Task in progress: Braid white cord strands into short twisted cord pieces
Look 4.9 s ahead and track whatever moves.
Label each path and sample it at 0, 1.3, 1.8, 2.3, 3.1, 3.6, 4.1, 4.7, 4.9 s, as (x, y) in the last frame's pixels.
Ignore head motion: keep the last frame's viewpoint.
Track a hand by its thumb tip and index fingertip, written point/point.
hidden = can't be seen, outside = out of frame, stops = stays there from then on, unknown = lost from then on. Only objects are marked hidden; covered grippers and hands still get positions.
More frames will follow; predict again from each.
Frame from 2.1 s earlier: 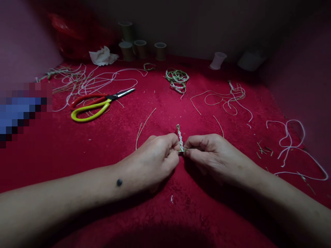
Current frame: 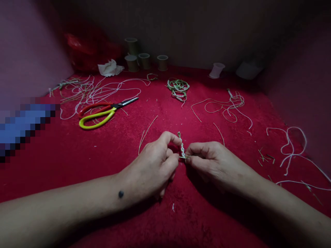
white and green braided cord with loose strands: (183, 152) (183, 152) (185, 158) (186, 156) (189, 155) (194, 165) (186, 152) (185, 150) (185, 147)
left hand: (180, 153)/(182, 148) (176, 157)/(181, 155) (182, 160)/(185, 161) (178, 160)/(181, 158) (190, 169)/(190, 164) (191, 168)/(185, 167) (194, 181)/(193, 176) (190, 172)/(186, 170) (189, 170)/(185, 167)
right hand: (191, 162)/(193, 169) (191, 162)/(188, 167) (190, 161)/(189, 171) (192, 169)/(199, 179) (198, 172)/(206, 180) (201, 174)/(205, 180) (200, 172)/(207, 181) (203, 172)/(207, 182) (202, 171)/(204, 179)

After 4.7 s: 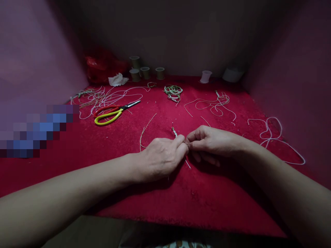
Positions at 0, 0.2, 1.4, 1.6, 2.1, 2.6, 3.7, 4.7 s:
white and green braided cord with loose strands: (176, 136) (177, 134) (178, 136) (178, 136) (182, 138) stops
left hand: (181, 152)/(179, 154) (181, 151)/(179, 151) (175, 139)/(173, 145) (175, 138)/(173, 145) (179, 139)/(175, 141) (182, 139)/(178, 140) (182, 140)/(179, 142) (181, 140)/(179, 143)
right hand: (191, 151)/(194, 157) (190, 151)/(191, 156) (187, 150)/(191, 156) (192, 148)/(191, 150) (192, 143)/(186, 139) (191, 141)/(193, 147) (186, 143)/(191, 149) (187, 139)/(189, 147)

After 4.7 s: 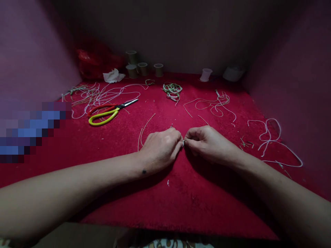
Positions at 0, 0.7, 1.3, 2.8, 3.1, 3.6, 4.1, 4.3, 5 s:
white and green braided cord with loose strands: (183, 142) (183, 143) (178, 142) (176, 139) (176, 140) (178, 145) (180, 146) (175, 140) (179, 141)
left hand: (181, 143)/(179, 145) (180, 145)/(177, 146) (171, 144)/(171, 147) (173, 153)/(169, 155) (174, 155)/(171, 157) (175, 154)/(180, 155) (177, 150)/(173, 151) (173, 139)/(169, 144) (177, 140)/(172, 146)
right hand: (187, 142)/(189, 150) (188, 144)/(190, 151) (183, 145)/(186, 150) (182, 145)/(179, 152) (182, 144)/(178, 150) (183, 145)/(180, 151) (182, 144)/(182, 151) (184, 143)/(182, 149) (189, 147)/(183, 146)

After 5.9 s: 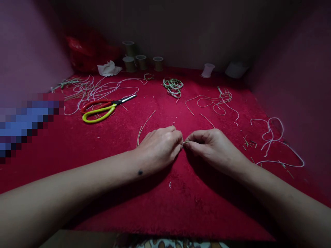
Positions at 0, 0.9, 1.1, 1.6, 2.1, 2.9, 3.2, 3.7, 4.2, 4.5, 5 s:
left hand: (180, 144)/(177, 148) (181, 144)/(177, 149) (181, 144)/(177, 149) (180, 144)/(176, 149) (168, 149)/(169, 154) (175, 160)/(174, 164) (179, 162)/(177, 163) (179, 163)/(175, 167) (171, 140)/(168, 143) (173, 146)/(174, 149) (170, 142)/(167, 149)
right hand: (189, 144)/(186, 151) (188, 145)/(192, 155) (187, 144)/(191, 154) (188, 147)/(190, 156) (186, 146)/(185, 152) (185, 146)/(177, 148) (185, 145)/(177, 150) (186, 144)/(180, 151) (185, 143)/(181, 149) (186, 144)/(181, 148) (188, 143)/(183, 149)

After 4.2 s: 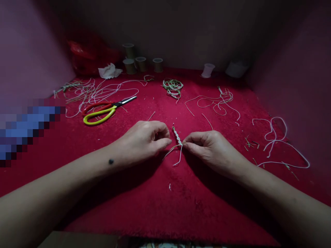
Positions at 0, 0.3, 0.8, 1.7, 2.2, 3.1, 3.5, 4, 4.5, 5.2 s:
left hand: (170, 142)/(168, 144) (173, 148)/(174, 150) (170, 144)/(167, 150) (167, 148)/(167, 151) (171, 149)/(166, 157) (170, 148)/(164, 158) (166, 146)/(159, 155) (160, 144)/(156, 150) (164, 135)/(159, 146) (161, 147)/(158, 152)
right hand: (185, 144)/(181, 151) (186, 145)/(181, 150) (188, 144)/(183, 151) (192, 142)/(186, 143) (182, 152)/(174, 151) (178, 151)/(178, 152) (177, 153)/(172, 151) (177, 150)/(176, 151) (179, 146)/(180, 148) (179, 148)/(180, 150)

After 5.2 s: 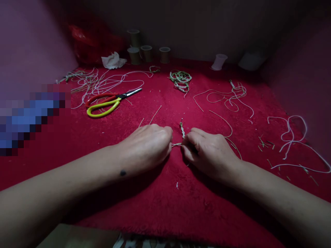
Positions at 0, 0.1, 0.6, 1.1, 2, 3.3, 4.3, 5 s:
left hand: (168, 143)/(165, 147) (168, 142)/(165, 145) (170, 142)/(167, 142) (169, 143)/(168, 141) (176, 134)/(174, 128) (177, 140)/(172, 145) (177, 138)/(175, 144) (179, 141)/(178, 147)
right hand: (186, 144)/(187, 147) (186, 145)/(187, 147) (184, 145)/(186, 146) (187, 141)/(184, 143) (185, 137)/(182, 141) (184, 139)/(180, 141) (188, 139)/(184, 132) (187, 137)/(186, 138)

